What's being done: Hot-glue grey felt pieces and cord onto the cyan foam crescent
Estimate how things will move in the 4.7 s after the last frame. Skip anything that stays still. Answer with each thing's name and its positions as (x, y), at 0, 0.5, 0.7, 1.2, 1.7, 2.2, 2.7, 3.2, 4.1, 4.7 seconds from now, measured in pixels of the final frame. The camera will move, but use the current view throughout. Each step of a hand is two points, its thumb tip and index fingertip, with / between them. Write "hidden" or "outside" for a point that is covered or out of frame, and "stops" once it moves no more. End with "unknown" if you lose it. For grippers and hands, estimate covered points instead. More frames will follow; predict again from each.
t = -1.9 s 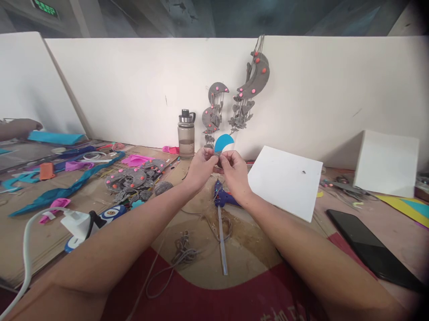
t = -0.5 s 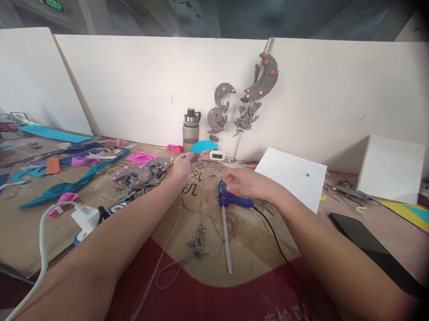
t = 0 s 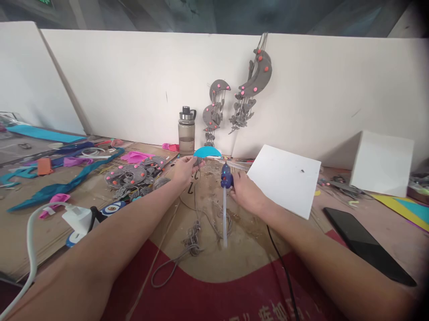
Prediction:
cyan foam crescent with grey felt: (207, 152) (213, 159) (215, 161) (219, 163) (221, 164) (219, 163) (218, 161) (221, 163) (217, 159) (210, 144)
left hand: (198, 156)/(197, 159) (207, 163)/(203, 165) (210, 166)/(205, 166) (214, 169)/(207, 168) (215, 170)/(207, 169) (213, 168)/(207, 167) (211, 167)/(205, 166) (213, 169)/(208, 168) (211, 165)/(204, 164) (202, 150)/(195, 151)
right hand: (232, 190)/(230, 179) (224, 180)/(223, 183) (223, 181)/(224, 188) (224, 181)/(227, 188) (222, 182)/(227, 190) (224, 182)/(228, 189) (224, 181)/(227, 187) (223, 182)/(224, 184) (225, 181)/(226, 185) (227, 188)/(227, 181)

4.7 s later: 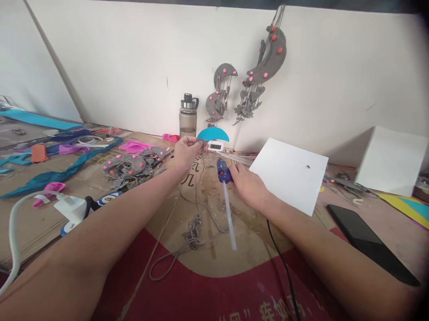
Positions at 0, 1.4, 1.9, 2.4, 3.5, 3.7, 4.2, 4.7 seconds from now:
cyan foam crescent with grey felt: (213, 135) (236, 134) (238, 135) (239, 136) (238, 138) (236, 139) (223, 135) (213, 131)
blue hot glue gun: (223, 171) (226, 182) stops
left hand: (204, 141)/(197, 141) (222, 138)/(217, 141) (222, 138)/(217, 141) (224, 139)/(219, 143) (222, 138)/(219, 144) (221, 139)/(217, 145) (224, 151)/(220, 158) (225, 145)/(216, 150)

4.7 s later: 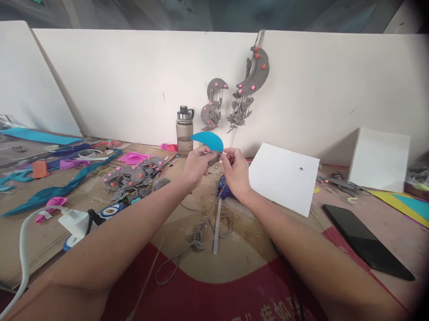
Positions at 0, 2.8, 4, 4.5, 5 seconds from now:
cyan foam crescent with grey felt: (208, 141) (185, 127) (203, 158) stops
grey cord: (194, 241) (201, 289) (199, 295) (202, 290) (203, 289)
left hand: (220, 153)/(211, 158) (195, 139)/(192, 141) (208, 166)/(207, 168) stops
right hand: (224, 156)/(224, 151) (201, 188)/(207, 193) (262, 164)/(273, 155) unknown

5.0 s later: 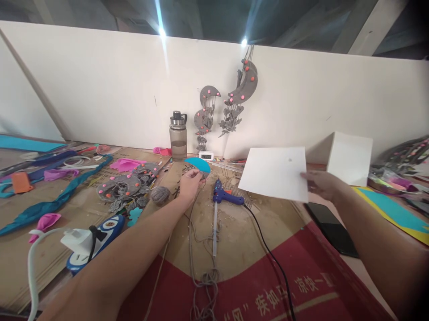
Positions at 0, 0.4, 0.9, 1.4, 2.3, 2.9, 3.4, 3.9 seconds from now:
white foam board: (275, 173) (285, 137) (270, 140) (262, 142) (252, 144) (254, 149) stops
grey cord: (205, 287) (205, 284) (205, 283) (206, 283) (206, 284) (203, 285) (203, 283) (204, 278)
right hand: (300, 175)/(301, 174) (324, 127)/(319, 125) (286, 127)/(281, 125) unknown

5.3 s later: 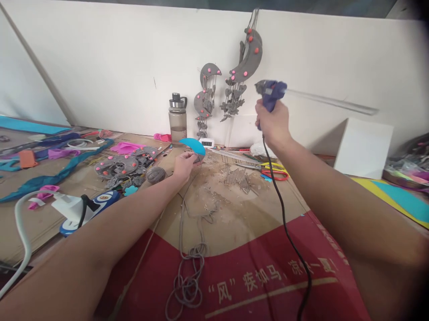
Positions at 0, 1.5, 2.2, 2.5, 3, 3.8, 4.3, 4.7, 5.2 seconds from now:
cyan foam crescent with grey felt: (194, 146) (203, 147) (203, 147) (203, 147) (202, 147) stops
blue hot glue gun: (271, 92) (225, 166) (224, 166) (224, 166) (225, 165) stops
grey cord: (190, 272) (195, 258) stops
left hand: (200, 154)/(199, 156) (208, 158)/(206, 160) (207, 159)/(207, 161) (207, 159)/(207, 160) (207, 158)/(206, 159) (207, 157)/(206, 158) stops
right hand: (258, 106)/(254, 108) (220, 172)/(219, 165) (219, 173)/(220, 167) stops

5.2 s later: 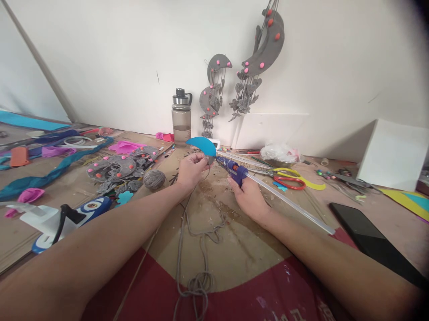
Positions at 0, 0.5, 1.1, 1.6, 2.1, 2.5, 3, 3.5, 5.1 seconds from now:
cyan foam crescent with grey felt: (203, 146) (200, 145) (207, 146) (215, 142) (228, 148) (226, 147) (224, 149) (223, 150) (224, 155)
blue hot glue gun: (236, 169) (238, 169) (247, 166) (238, 175) (238, 175) (238, 175) (238, 175) (238, 175) hidden
left hand: (211, 157)/(210, 160) (209, 155)/(206, 159) (212, 159)/(211, 160) (216, 157)/(217, 159) (224, 161)/(225, 164) (230, 161)/(228, 165) (230, 162)/(226, 165) (228, 164)/(225, 165) (230, 172)/(225, 170)
right hand: (230, 178)/(229, 173) (231, 176)/(230, 172) (242, 173)/(248, 179) (238, 170)/(239, 171) (230, 165)/(232, 168) (238, 164)/(237, 168) (238, 165)/(238, 169) (237, 166)/(237, 170) (238, 168)/(237, 172)

